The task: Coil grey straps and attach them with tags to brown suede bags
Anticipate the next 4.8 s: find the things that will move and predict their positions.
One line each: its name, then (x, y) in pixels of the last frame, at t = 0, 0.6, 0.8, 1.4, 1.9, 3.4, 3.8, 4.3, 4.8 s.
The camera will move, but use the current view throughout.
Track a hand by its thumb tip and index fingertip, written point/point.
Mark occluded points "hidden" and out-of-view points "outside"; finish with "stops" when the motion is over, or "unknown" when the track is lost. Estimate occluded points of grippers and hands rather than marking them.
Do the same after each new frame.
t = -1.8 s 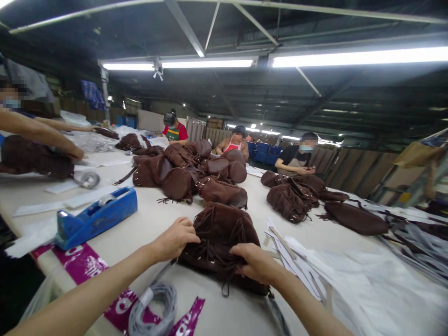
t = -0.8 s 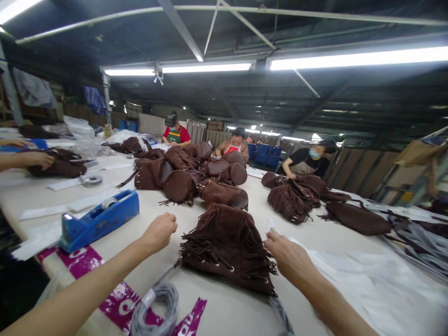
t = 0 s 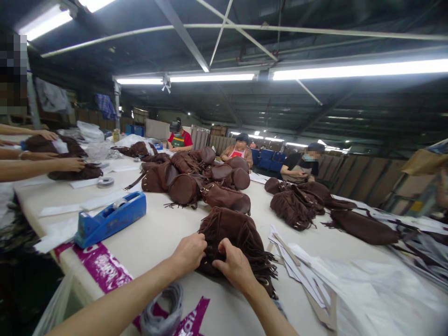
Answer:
brown suede fringed bag: (231, 243) (231, 251) (231, 252) (231, 250) (230, 257) (229, 249) stops
left hand: (203, 253)/(202, 257) (206, 266)/(207, 274) (218, 291)/(220, 305) (227, 289)/(222, 292) (220, 301)/(225, 307) (226, 292)/(225, 300) (223, 286)/(225, 296) (225, 282)/(223, 289) (221, 282)/(221, 285)
right hand: (219, 264)/(220, 255) (234, 285)/(226, 290) (232, 296)/(226, 305) (233, 286)/(224, 289) (225, 267)/(218, 247) (224, 267)/(205, 261) (225, 257)/(219, 256) (267, 293)/(251, 293) (258, 286)/(252, 284)

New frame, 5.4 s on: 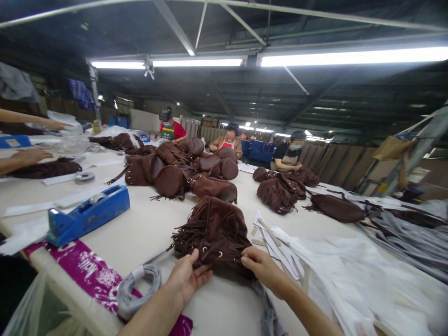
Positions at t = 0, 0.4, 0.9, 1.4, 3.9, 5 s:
white wrapping paper: hidden hidden hidden hidden outside (204, 294)
left hand: (199, 250)/(201, 251) (197, 251)/(198, 253) (200, 251)/(207, 258) (212, 263)/(212, 270) (209, 258)/(211, 274) (203, 266)/(195, 272)
right hand: (244, 260)/(245, 264) (246, 263)/(244, 265) (222, 257)/(216, 241) (216, 292)/(203, 278) outside (210, 271)/(207, 271)

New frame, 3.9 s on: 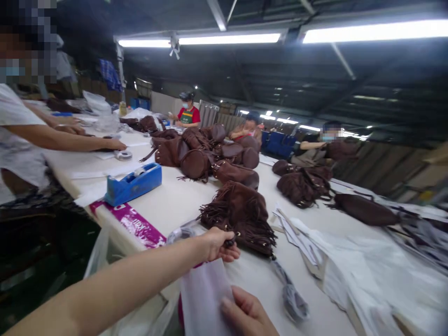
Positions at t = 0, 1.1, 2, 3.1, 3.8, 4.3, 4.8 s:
white wrapping paper: (206, 299) (232, 258) (232, 259) (233, 254) (231, 256) (228, 255) (225, 257)
left hand: (235, 232)/(237, 244) (232, 237)/(226, 240) (224, 242)/(223, 239) (232, 244)/(232, 242) (233, 243)/(232, 239) unknown
right hand: (223, 304)/(210, 303) (237, 242)/(233, 242) (239, 242)/(240, 236) (235, 242)/(237, 241) (242, 235)/(234, 247) (237, 237)/(231, 243) (231, 241)/(236, 248)

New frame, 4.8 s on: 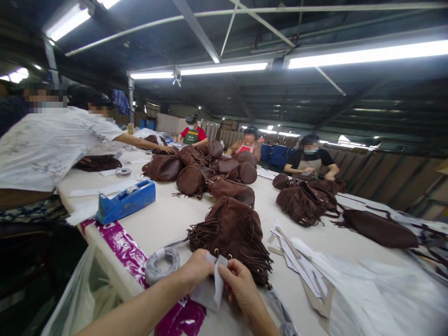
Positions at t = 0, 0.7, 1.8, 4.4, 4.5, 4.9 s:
white wrapping paper: (211, 284) (217, 282) (210, 278) (218, 272) (214, 274) (216, 275)

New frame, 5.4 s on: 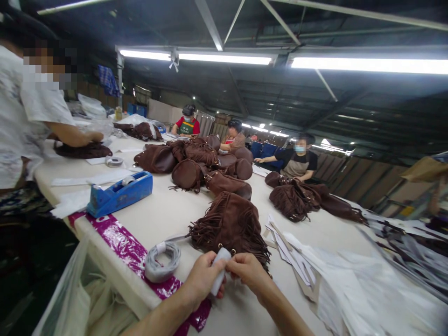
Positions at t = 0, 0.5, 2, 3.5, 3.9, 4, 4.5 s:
brown suede fringed bag: (230, 229) (231, 232) (232, 235) (221, 204) (229, 228) (231, 235) (235, 244)
white wrapping paper: (220, 270) (218, 273) (229, 278) hidden hidden hidden hidden
left hand: (229, 261)/(223, 265) (224, 262)/(228, 270) (220, 264)/(217, 261) (199, 191)/(205, 201) (206, 233)/(213, 217) (212, 262)/(220, 237) (240, 298)/(244, 294)
right hand: (224, 264)/(232, 275) (225, 275)/(226, 274) (240, 267)/(239, 266) (209, 220)/(207, 220) unknown

